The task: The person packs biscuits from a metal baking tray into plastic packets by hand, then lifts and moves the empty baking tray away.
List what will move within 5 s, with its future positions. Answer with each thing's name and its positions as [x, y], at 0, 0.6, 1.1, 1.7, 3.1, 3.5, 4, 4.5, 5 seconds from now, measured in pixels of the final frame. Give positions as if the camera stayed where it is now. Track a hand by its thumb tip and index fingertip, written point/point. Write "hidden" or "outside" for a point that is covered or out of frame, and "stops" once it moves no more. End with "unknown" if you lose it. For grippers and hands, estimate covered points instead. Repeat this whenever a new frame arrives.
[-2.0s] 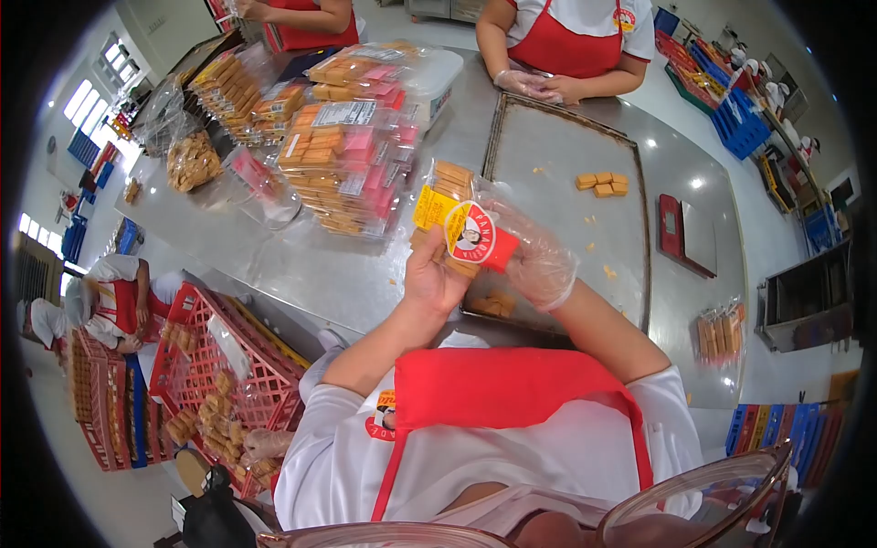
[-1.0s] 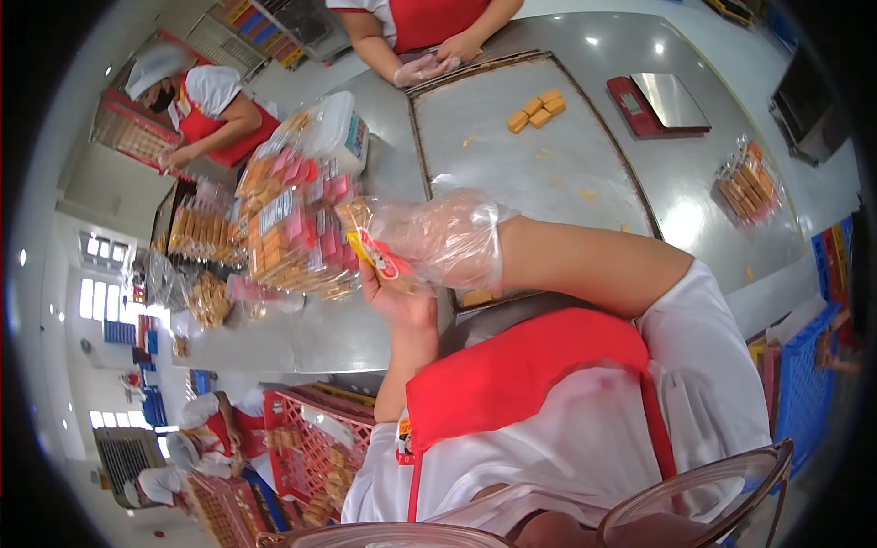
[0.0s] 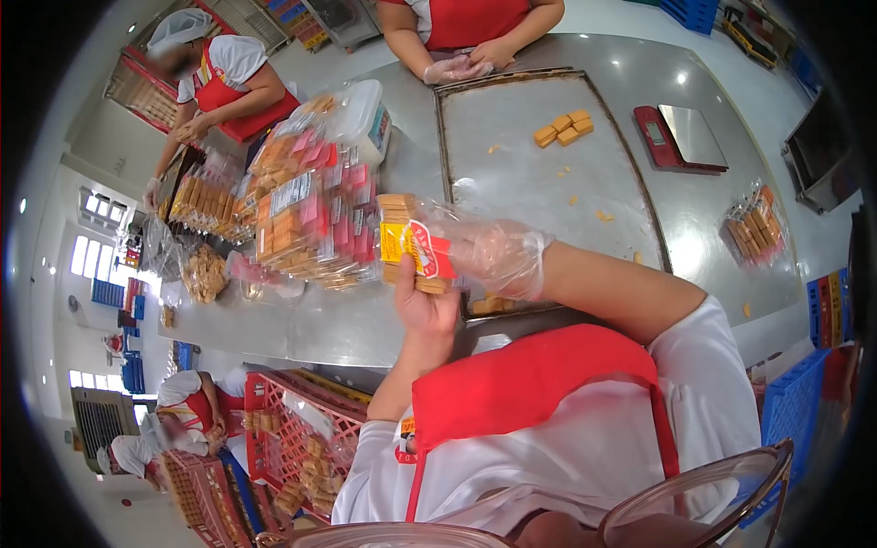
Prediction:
clear biscuit packet with red and yellow label: [415, 247] [419, 256] [418, 259] [454, 321] [408, 349] [406, 352] [396, 360] [391, 364] [389, 359]
bunch of golden biscuits: [563, 132] [563, 132] [563, 132] [563, 132] [554, 131] [552, 131] [552, 131] [552, 131] [575, 118]
left hand: [403, 256]/[412, 228] [397, 271]/[410, 239] [414, 276]/[414, 243] [418, 331]/[448, 283] [382, 366]/[383, 331] [374, 365]/[379, 330] [361, 365]/[369, 335] [349, 356]/[362, 335] [343, 333]/[359, 332]
right hand: [459, 271]/[437, 255] [457, 274]/[430, 244] [452, 264]/[428, 238] [489, 325]/[446, 298] [567, 141]/[566, 138] [546, 186]/[546, 180] [530, 155]/[531, 152] [534, 194]/[529, 183] [583, 121]/[583, 104]

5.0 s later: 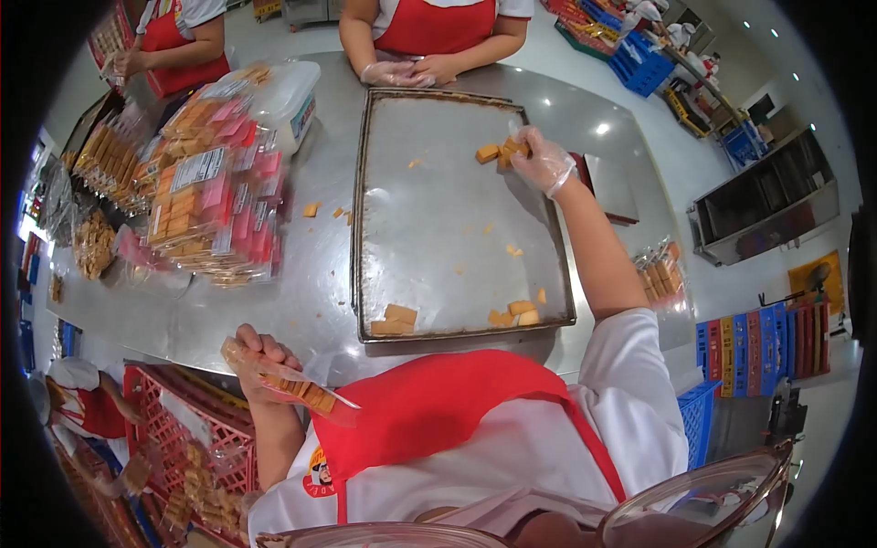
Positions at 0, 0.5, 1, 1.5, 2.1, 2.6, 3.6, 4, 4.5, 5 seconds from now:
clear biscuit packet with red and yellow label: [285, 379] [287, 381] [297, 344] [318, 309] [335, 315] [312, 317] [324, 313] [334, 319] [342, 322] [348, 344]
bunch of golden biscuits: [511, 152] [508, 161] [506, 170] [389, 272] [368, 289] [450, 198] [447, 205] [392, 301] [370, 298] [354, 308]
left hand: [236, 345]/[254, 346] [240, 357]/[253, 346] [263, 342]/[267, 311] [287, 320]/[279, 285] [330, 338]/[305, 303] [286, 330]/[271, 295] [298, 327]/[280, 292] [313, 339]/[291, 301] [324, 350]/[310, 299] [279, 354]/[313, 275]
right hand: [515, 156]/[520, 139] [512, 172]/[517, 152] [512, 175]/[526, 154] [412, 292]/[398, 243] [410, 310]/[405, 267] [459, 218]/[458, 187] [455, 232]/[462, 186] [423, 309]/[406, 283] [405, 310]/[389, 283] [412, 291]/[386, 276]

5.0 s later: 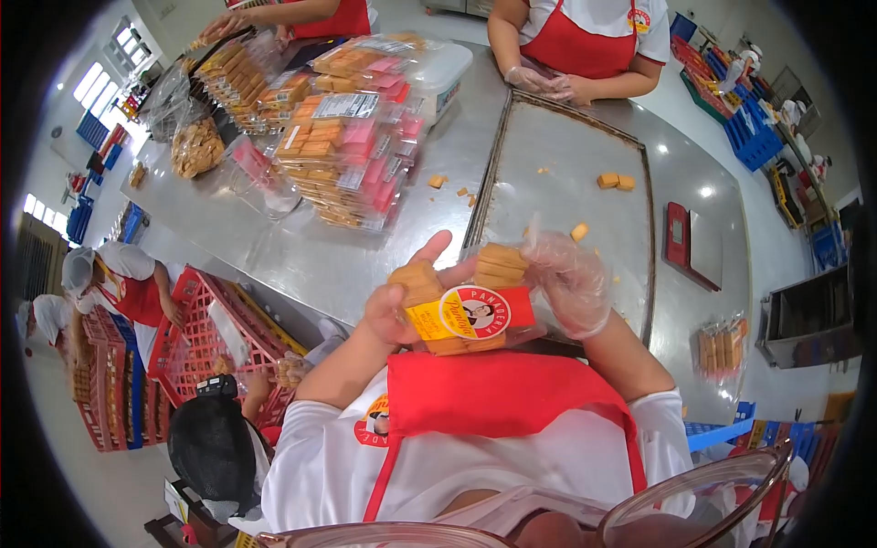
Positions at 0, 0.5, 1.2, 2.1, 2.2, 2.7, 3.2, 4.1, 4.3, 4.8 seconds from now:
clear biscuit packet with red and yellow label: [463, 304] [461, 298] [470, 287] [466, 255] [470, 258] [460, 272] [343, 118] [469, 191] [516, 211] [707, 247]
left hand: [394, 291]/[449, 233] [406, 279]/[452, 228] [418, 249]/[459, 227] [444, 275]/[457, 244] [447, 278]/[454, 247] [430, 256]/[383, 201] [334, 98]/[329, 79] [490, 204]/[542, 134] [525, 244]/[562, 176] [437, 277]/[446, 250]
right hand: [533, 277]/[523, 254] [526, 270]/[510, 234] [502, 292]/[485, 272] [504, 300]/[496, 248] [512, 281]/[504, 241] [501, 251]/[491, 259] [351, 88]/[343, 97] [514, 202]/[487, 180] [553, 206]/[540, 199] [723, 266]/[713, 265]

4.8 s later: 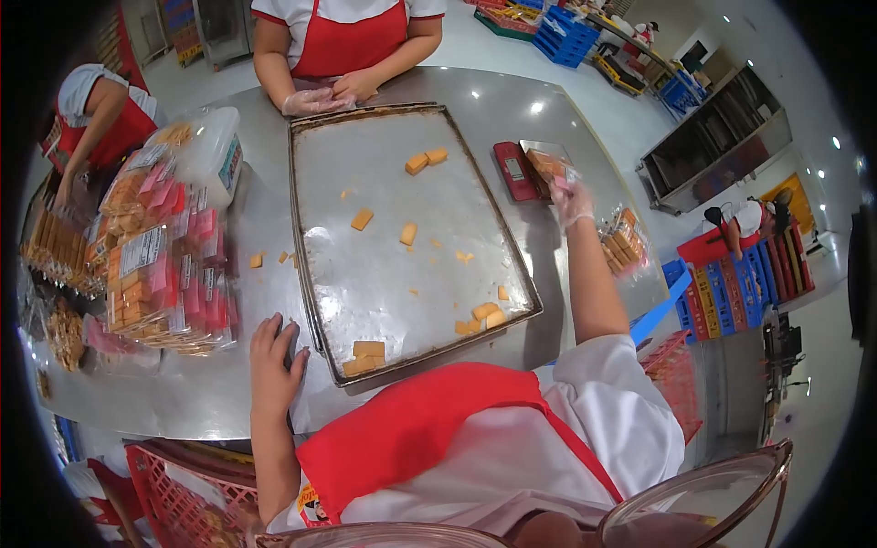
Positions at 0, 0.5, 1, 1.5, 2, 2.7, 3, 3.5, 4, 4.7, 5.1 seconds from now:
clear biscuit packet with red and yellow label: [551, 169] [556, 186] [556, 185] [557, 186] [583, 191] [630, 233] stops
small stack of golden biscuits: [426, 160] [426, 160] [426, 160] [426, 160] [426, 160] [426, 160] [426, 160] [426, 160] [431, 171] [454, 172] [455, 176]
left hand: [300, 356]/[292, 328] [252, 355]/[258, 363] [249, 357]/[254, 364] [250, 356]/[257, 366] [252, 360]/[259, 372] [257, 355]/[261, 365] [255, 353]/[260, 363] [254, 349]/[259, 358] [258, 348]/[260, 358] [261, 345]/[263, 355] [265, 341]/[265, 352]
right hand: [577, 176]/[566, 180] [583, 212]/[566, 228] [578, 208]/[562, 225] [577, 205]/[560, 222] [599, 195]/[600, 194] [655, 244]/[655, 247] [650, 235]/[654, 234] [464, 156]/[466, 152] [453, 184]/[455, 171] [455, 166]/[459, 154] [455, 186]/[463, 167]

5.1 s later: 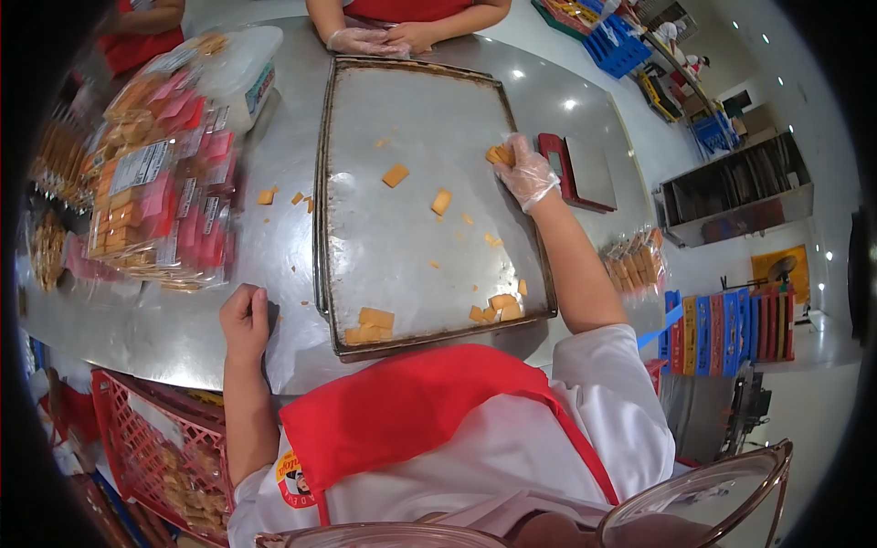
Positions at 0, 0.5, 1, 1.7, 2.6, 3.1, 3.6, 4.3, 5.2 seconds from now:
metal baking tray: [429, 203] [429, 203] [429, 203] [429, 203] [430, 204] [410, 249] [164, 304] hidden hidden
golden rectangular biscuit: [440, 201] [440, 201] [440, 201] [393, 174] hidden hidden hidden hidden hidden
small stack of golden biscuits: [500, 155] [498, 157] [463, 183] [395, 172] [564, 246] [621, 311] [720, 322] [542, 192] [500, 165]
left hand: [261, 290]/[259, 301] [257, 293]/[256, 305] [260, 293]/[258, 303] [260, 294]/[258, 304] [319, 269]/[314, 237] [284, 431]/[269, 325] unknown
right hand: [500, 166]/[512, 149] [511, 158]/[500, 151] [465, 198]/[473, 173] [395, 188]/[388, 159] [575, 250]/[572, 236] [631, 320]/[618, 296] [729, 336]/[721, 300] [556, 198]/[543, 157] [505, 161]/[501, 139]

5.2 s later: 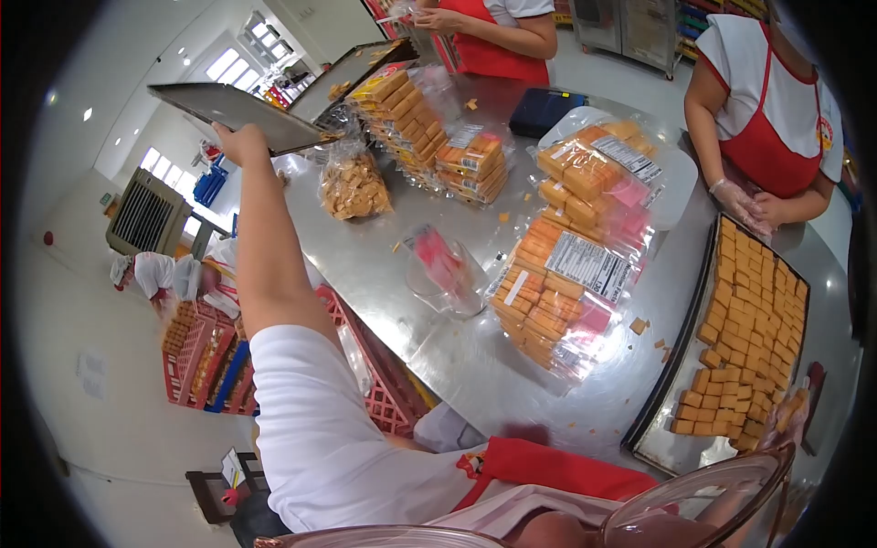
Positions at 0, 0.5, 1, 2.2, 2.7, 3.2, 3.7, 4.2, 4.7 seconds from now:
metal baking tray: [247, 115] [232, 89] [171, 135] hidden hidden hidden hidden hidden hidden
left hand: [245, 130]/[215, 126] [245, 124]/[218, 108] [174, 174]/[148, 164] [273, 485]/[246, 471] unknown

